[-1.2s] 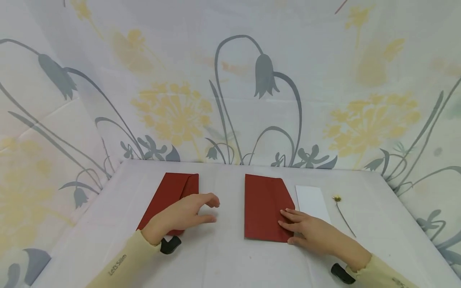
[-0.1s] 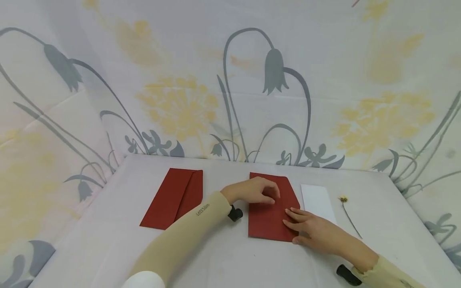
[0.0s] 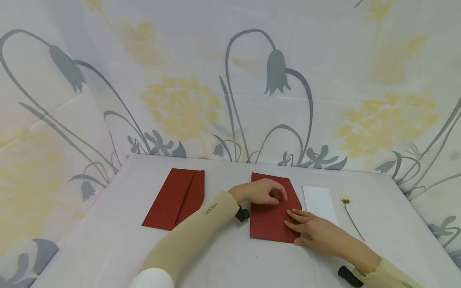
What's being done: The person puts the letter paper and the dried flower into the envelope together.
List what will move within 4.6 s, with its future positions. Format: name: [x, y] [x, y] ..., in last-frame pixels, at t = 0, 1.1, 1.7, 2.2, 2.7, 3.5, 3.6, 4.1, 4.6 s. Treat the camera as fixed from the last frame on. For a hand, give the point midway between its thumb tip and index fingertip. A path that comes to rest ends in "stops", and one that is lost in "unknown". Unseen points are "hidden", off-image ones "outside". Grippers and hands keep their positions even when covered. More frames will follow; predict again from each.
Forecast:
left hand: [282, 201] [282, 203] [282, 212] [284, 217] [280, 220] stops

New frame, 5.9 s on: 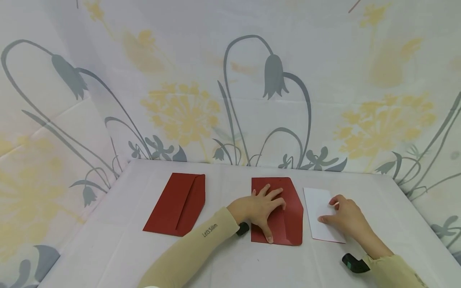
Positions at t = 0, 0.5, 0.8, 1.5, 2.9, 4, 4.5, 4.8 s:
white letter paper: [323, 214] [323, 214] [324, 214] [323, 214] [326, 214] [329, 199] [313, 199] [307, 203]
right hand: [325, 211] [326, 209] [325, 210] [325, 208] [339, 206] [344, 190] [328, 191] [321, 194]

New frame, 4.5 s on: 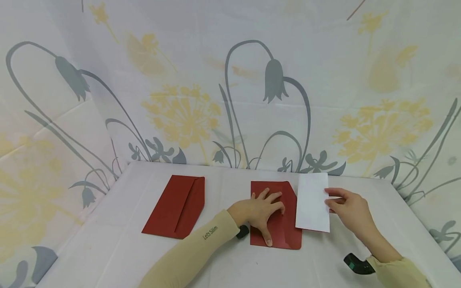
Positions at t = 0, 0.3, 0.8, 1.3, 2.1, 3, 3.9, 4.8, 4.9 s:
white letter paper: [313, 202] [307, 205] [298, 215] [294, 218] [292, 216] [290, 215] [287, 219] stops
right hand: [327, 194] [320, 197] [309, 207] [304, 208] [301, 208] [297, 207] [286, 209] [288, 210] [289, 212]

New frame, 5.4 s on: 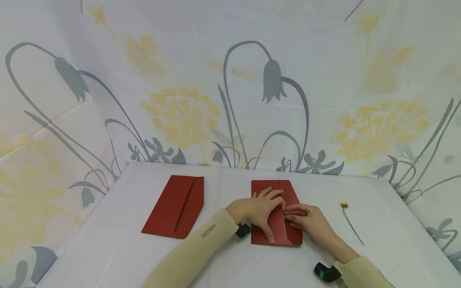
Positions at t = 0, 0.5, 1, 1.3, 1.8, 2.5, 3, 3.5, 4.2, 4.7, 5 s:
dried yellow flower: [350, 222] [350, 222] [350, 222] [350, 222] [350, 222] [341, 221] [341, 221] [330, 222] [343, 215] [328, 210] [310, 207]
right hand: [287, 211] [294, 213] [320, 212] [333, 212] [357, 213] [344, 223] [343, 224] [342, 226] [347, 219] [328, 212] [313, 208]

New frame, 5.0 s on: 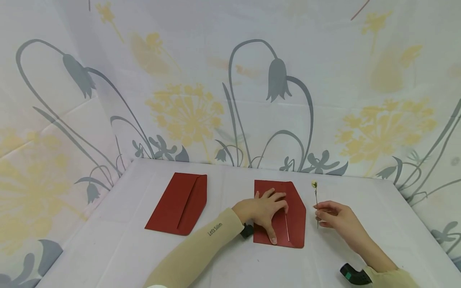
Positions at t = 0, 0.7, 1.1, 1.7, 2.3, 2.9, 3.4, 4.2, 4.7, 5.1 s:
dried yellow flower: [317, 204] [299, 198] [297, 200] [297, 200] [290, 204] [289, 208] [290, 212] hidden hidden hidden
right hand: [316, 208] [295, 203] [293, 204] [295, 203] [290, 208] [288, 209] [289, 214] [288, 211] [290, 215] [291, 216]

